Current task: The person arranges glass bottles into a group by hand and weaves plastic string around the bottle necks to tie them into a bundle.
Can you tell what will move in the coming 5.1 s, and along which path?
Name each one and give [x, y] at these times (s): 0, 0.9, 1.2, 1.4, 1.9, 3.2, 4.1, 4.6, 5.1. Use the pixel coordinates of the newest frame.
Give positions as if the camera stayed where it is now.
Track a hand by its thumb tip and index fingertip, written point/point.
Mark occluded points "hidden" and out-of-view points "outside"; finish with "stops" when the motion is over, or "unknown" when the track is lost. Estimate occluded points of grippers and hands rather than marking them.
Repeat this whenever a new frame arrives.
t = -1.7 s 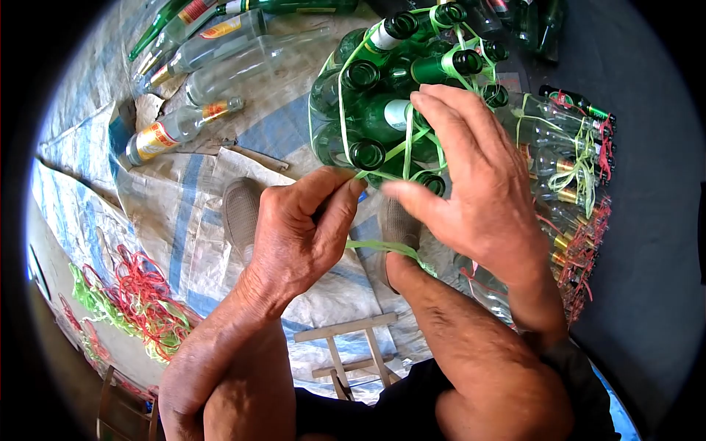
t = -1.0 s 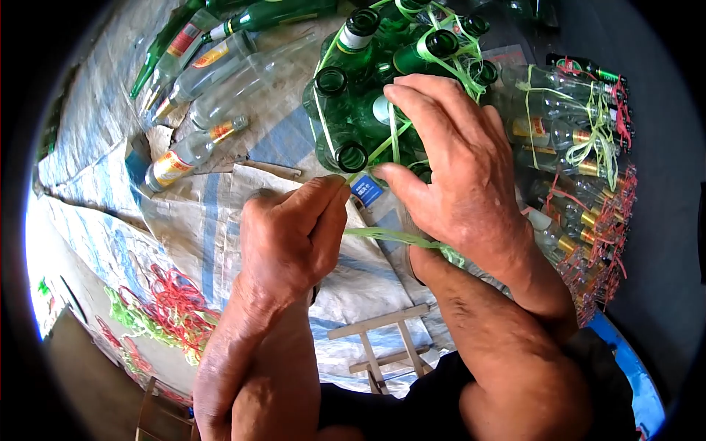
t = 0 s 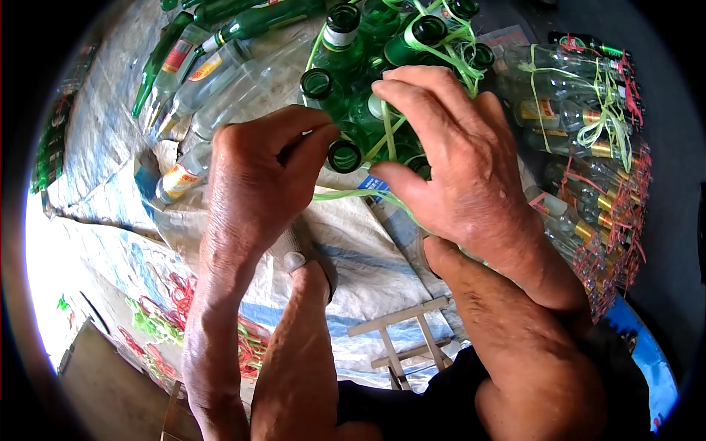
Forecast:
bundle of green glass bottles: [386, 79] [375, 76] stops
light green plastic string: [370, 152] [329, 149] [330, 145] [325, 139] [327, 135] [364, 130] [359, 121] [352, 124] [343, 126]
left hand: [324, 134]/[326, 127] [314, 151]/[316, 147] [316, 144]/[317, 145] [319, 137]/[319, 140] [332, 119]/[333, 135] [342, 124]/[348, 127] [338, 126]/[342, 133] [335, 128]/[339, 138] [314, 131]/[312, 116]
right hand: [399, 167]/[381, 92] [390, 163]/[378, 91] [374, 130]/[348, 111] [368, 128]/[332, 124] [370, 132]/[329, 125] [440, 123]/[447, 113] [430, 73]/[435, 72] [425, 73]/[415, 75] [425, 93]/[414, 61]

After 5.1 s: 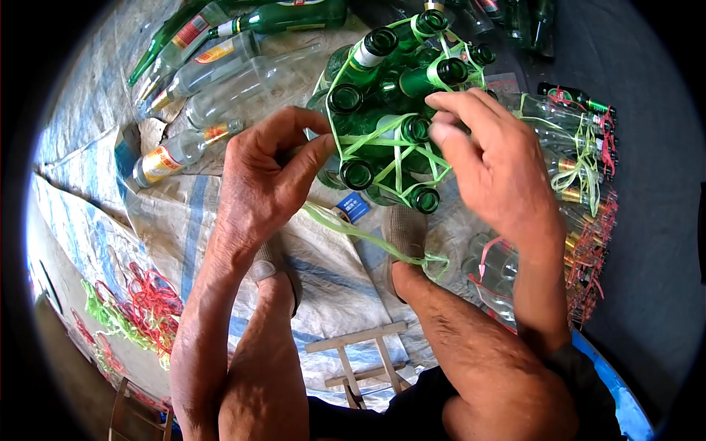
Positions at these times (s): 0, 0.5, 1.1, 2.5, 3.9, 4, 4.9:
bundle of green glass bottles: [393, 108] [402, 107] [404, 109] [409, 113] [409, 105] stops
light green plastic string: [355, 143] [358, 139] [369, 145] [386, 192] [417, 173] [415, 173] [372, 162]
left hand: [327, 142]/[327, 127] [321, 132]/[335, 78] [316, 142]/[337, 99] [369, 203]/[389, 163] [389, 142]/[385, 135] [385, 146]/[381, 139] [356, 166]/[353, 157]
right hand: [441, 130]/[437, 99] [396, 211]/[423, 192] [420, 208]/[436, 190] [433, 200]/[450, 128] [425, 201]/[449, 134] [425, 200]/[449, 132] [443, 201]/[452, 158]

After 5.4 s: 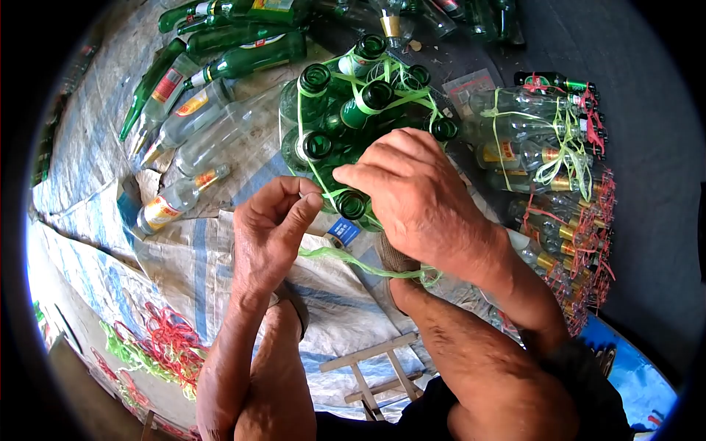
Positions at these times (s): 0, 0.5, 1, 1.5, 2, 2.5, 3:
light green plastic string: [329, 196] [326, 186] [334, 185] [349, 184] [357, 186] [361, 182] [356, 179]
left hand: [315, 198]/[315, 193] [324, 176]/[323, 179] [331, 176]/[325, 180] [338, 180]/[335, 178] [339, 182]/[338, 183] [336, 184]/[335, 189] [336, 186]/[340, 184]
right hand: [370, 190]/[347, 176] [370, 180]/[332, 175] [376, 180]/[359, 173] [397, 180]/[403, 175] [426, 183]/[433, 175] [437, 161]/[439, 155] [419, 137]/[421, 138]

